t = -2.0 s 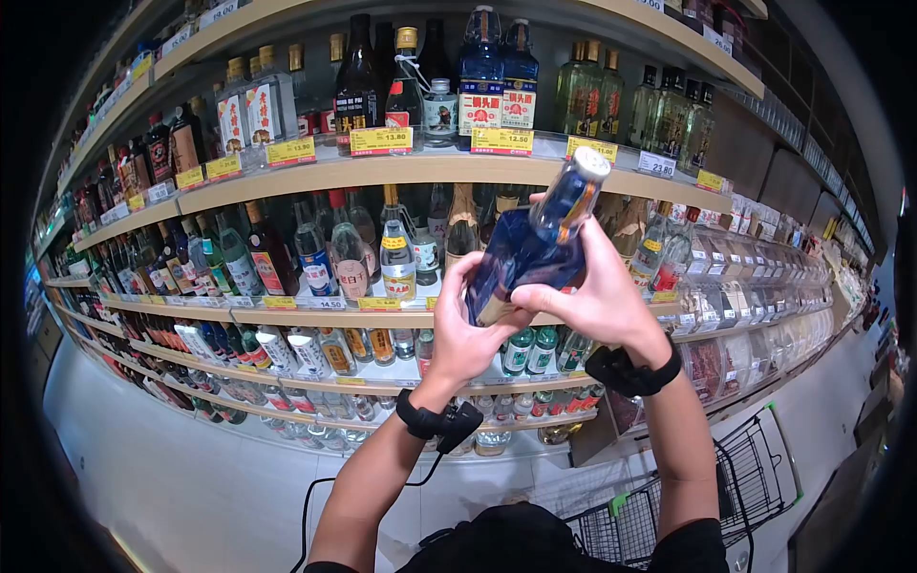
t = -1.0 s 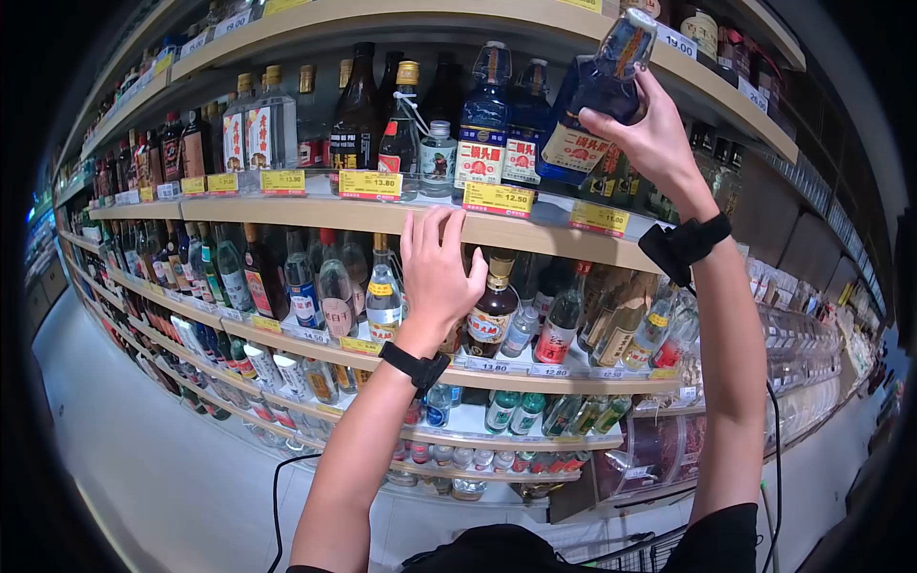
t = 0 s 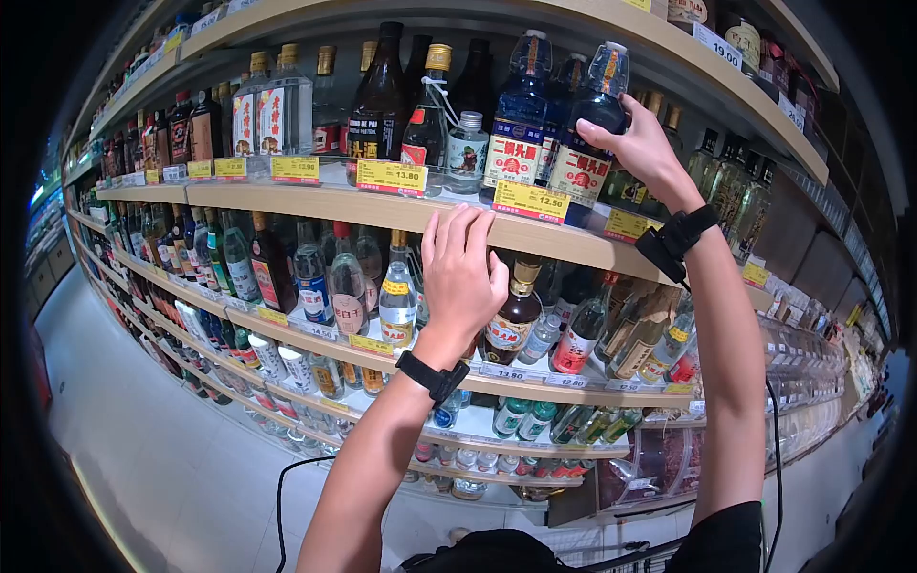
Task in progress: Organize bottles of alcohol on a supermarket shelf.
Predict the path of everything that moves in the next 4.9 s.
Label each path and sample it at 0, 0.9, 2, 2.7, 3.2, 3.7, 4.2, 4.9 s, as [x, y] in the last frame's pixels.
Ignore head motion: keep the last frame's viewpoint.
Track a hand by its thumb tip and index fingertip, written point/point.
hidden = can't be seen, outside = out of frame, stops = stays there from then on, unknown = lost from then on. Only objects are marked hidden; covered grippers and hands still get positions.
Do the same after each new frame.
blue square liquor bottle: [590, 136] [581, 140] [574, 131] stops
left hand: [491, 256]/[490, 215] [487, 253]/[489, 213] [486, 254]/[488, 212] [487, 256]/[488, 213] [489, 259]/[490, 214] [497, 280]/[496, 232] [461, 563]/[460, 549] [296, 554]/[295, 546]
right hand: [578, 126]/[604, 103] [572, 139]/[596, 114] [562, 155]/[589, 112] [613, 311]/[618, 304] [590, 490]/[590, 486] [628, 549]/[627, 545] [591, 572]/[590, 568] outside/[474, 572]

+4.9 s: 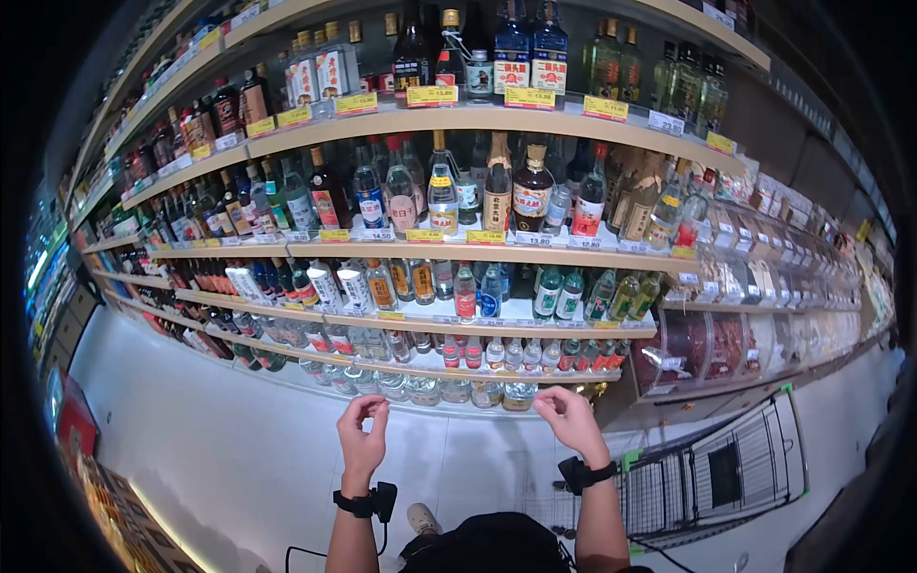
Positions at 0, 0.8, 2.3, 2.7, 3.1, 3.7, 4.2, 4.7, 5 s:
dark bottle with black label: [411, 59] [411, 59] [411, 59] [413, 62] [369, 62] [380, 58] [401, 60] stops
left hand: [383, 406]/[381, 399] [308, 370]/[311, 367] [349, 142]/[333, 119] [350, 141]/[332, 118] [351, 143]/[333, 119] [349, 145]/[332, 119] [346, 146]/[334, 118] [343, 144]/[335, 117] [333, 133]/[331, 114]
right hand: [537, 402]/[538, 399] [448, 367]/[454, 355] [402, 32]/[428, 13] [395, 37]/[425, 28] [354, 41]/[377, 22] [364, 39]/[385, 23] [387, 35]/[406, 31] [445, 19]/[457, 12] [469, 45]/[483, 37]

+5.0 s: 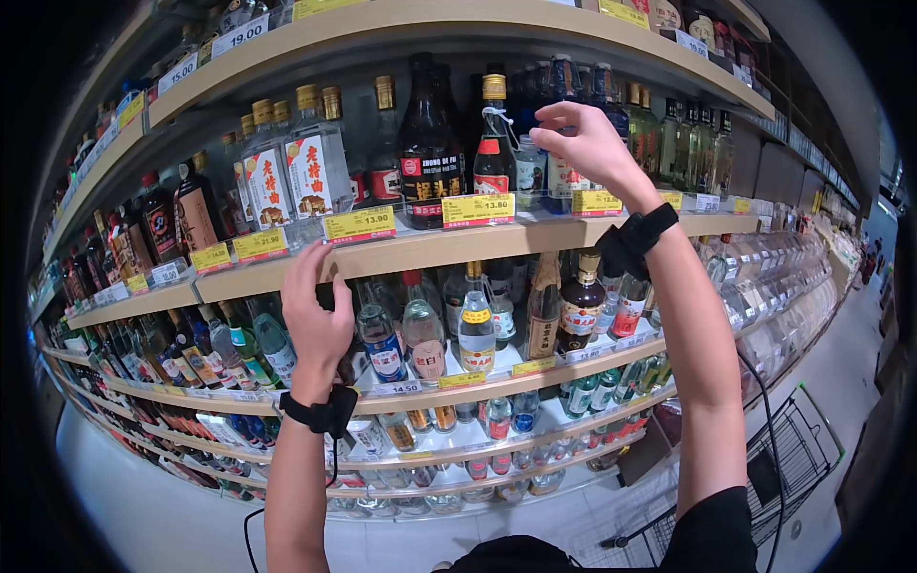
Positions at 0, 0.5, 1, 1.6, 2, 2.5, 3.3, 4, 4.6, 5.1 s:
dark bottle with black label: [428, 150] [431, 147] [431, 140] [431, 142] [446, 136] [451, 152] stops
clear red-label bottle with small bottle tied on: [493, 156] [492, 157] [493, 152] [549, 90] [589, 118] [610, 201] [533, 359] [449, 473] [332, 552] [301, 549]
left hand: [335, 280]/[328, 248] [429, 174]/[386, 128] [442, 180]/[399, 132] [444, 176]/[396, 129] [460, 173]/[412, 129] [603, 277]/[548, 185] [526, 405]/[531, 353] [444, 550]/[440, 457] outside/[324, 523] outside/[315, 546]
right hand: [535, 134]/[540, 119] [474, 153]/[508, 124] [474, 145]/[501, 127] [550, 47]/[559, 46] [589, 72]/[599, 72] [614, 134]/[604, 135] [584, 361]/[592, 293] [478, 515]/[511, 439] outside/[374, 533] [329, 572]/[343, 531]

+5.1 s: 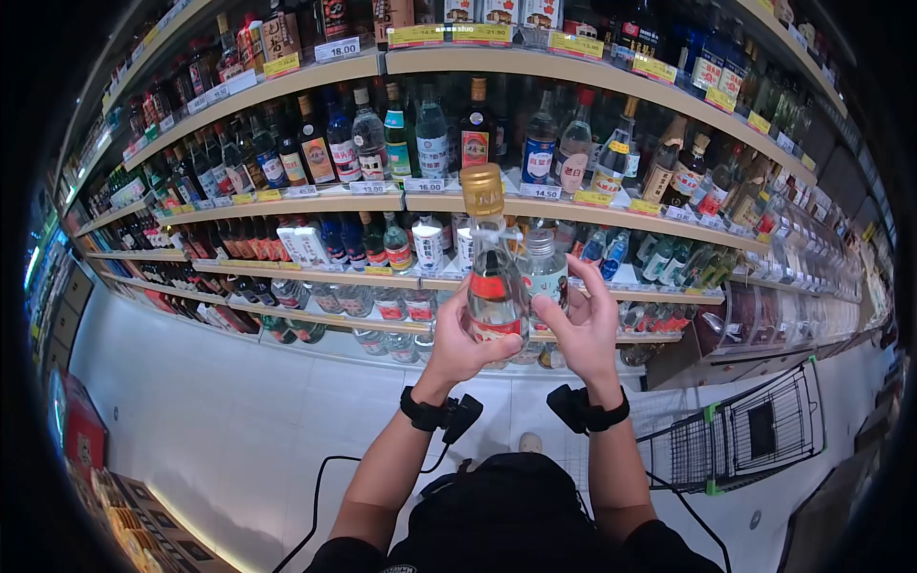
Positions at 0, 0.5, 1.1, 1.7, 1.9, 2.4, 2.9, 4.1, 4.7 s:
clear red-label bottle with small bottle tied on: [493, 286] [475, 278] [496, 277] [537, 262] [531, 267] [534, 272] [566, 284] [647, 333] [716, 375]
left hand: [518, 342]/[508, 283] [472, 296]/[485, 271] [463, 289]/[483, 264] [477, 288]/[491, 272] [475, 295]/[472, 263] [503, 314]/[471, 256] [518, 327]/[496, 270] [581, 344]/[587, 307] [677, 413]/[675, 360]
right hand: [533, 301]/[560, 251] [521, 302]/[546, 268] [464, 329]/[520, 272] [558, 302]/[521, 266] [551, 300]/[520, 272] [545, 305]/[532, 267] [528, 321]/[552, 268] [595, 366]/[626, 293] [684, 413]/[698, 370]

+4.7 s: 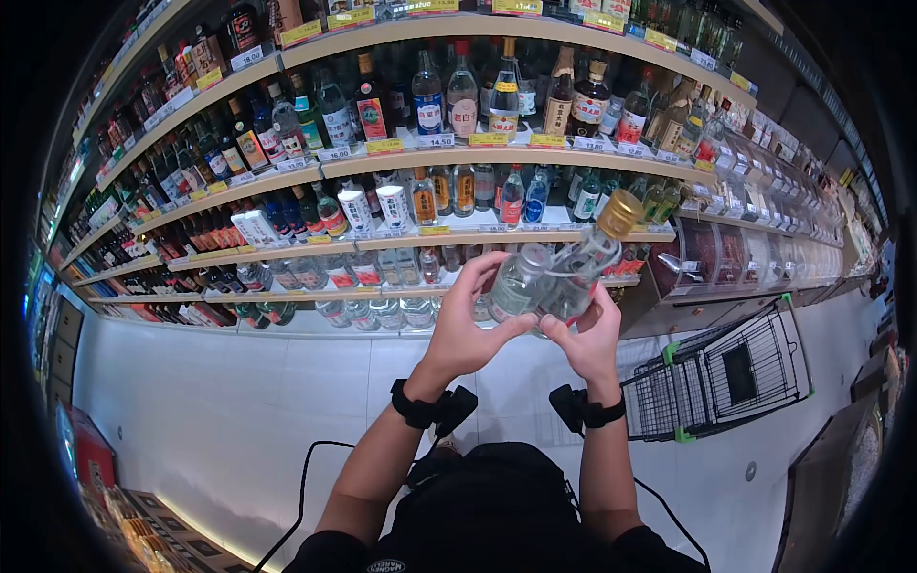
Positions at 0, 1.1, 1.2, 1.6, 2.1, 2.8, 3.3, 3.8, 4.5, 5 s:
clear red-label bottle with small bottle tied on: [576, 274] [430, 332] [400, 329] [283, 327] [217, 345] [183, 312] [211, 266] [230, 251] [212, 248] [193, 243]
left hand: [528, 316]/[509, 256] [424, 320]/[447, 299] [386, 317]/[421, 296] [253, 319]/[301, 281] [189, 344]/[222, 305] [166, 312]/[195, 273] [197, 259]/[225, 239] [215, 241]/[240, 226] [200, 241]/[218, 230] [186, 241]/[209, 230]
right hand: [542, 318]/[560, 273] [415, 385]/[459, 311] [392, 388]/[423, 314] [322, 336]/[341, 301] [240, 347]/[253, 317] [198, 338]/[208, 276] [229, 270]/[244, 239] [236, 250]/[258, 231] [218, 254]/[234, 231] [187, 246]/[209, 224]

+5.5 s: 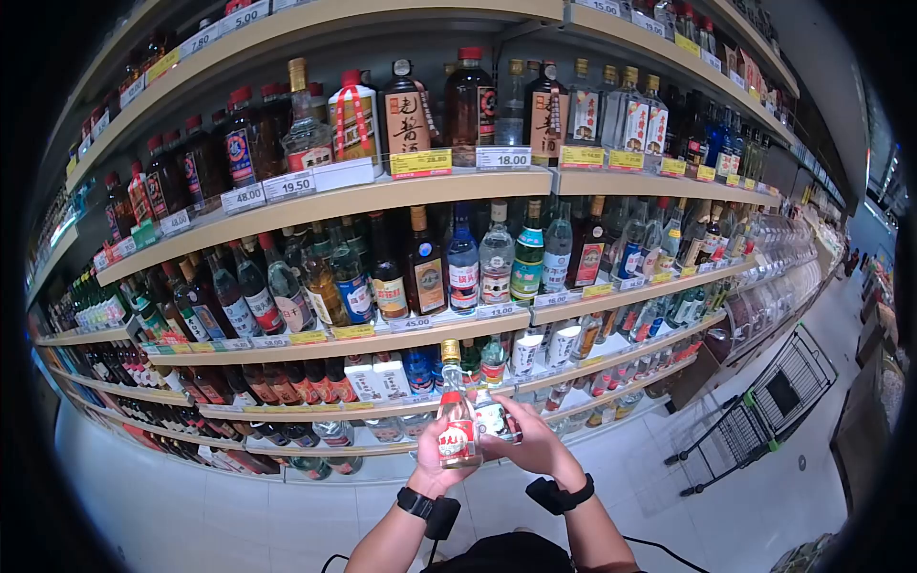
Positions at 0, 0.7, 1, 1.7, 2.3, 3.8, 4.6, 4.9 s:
clear red-label bottle with small bottle tied on: [456, 423] [514, 392] [489, 367] [446, 330] [470, 313] [554, 126] [559, 98] [543, 103]
dark flat bottle with tan label: [547, 119] [547, 119] [547, 119] [545, 119] [563, 119] [613, 126] stops
left hand: [441, 415]/[474, 395] [498, 399]/[514, 356] [473, 377]/[487, 331] [433, 345]/[443, 293] [463, 327]/[463, 280] [564, 120]/[570, 99] [573, 113]/[564, 70] [553, 117]/[550, 80]
right hand: [481, 443]/[497, 394] [588, 401]/[573, 362] [606, 287]/[613, 287] [533, 102]/[565, 77] [549, 115]/[573, 90] [584, 88]/[564, 79] [573, 66]/[582, 45] [549, 72]/[569, 60]

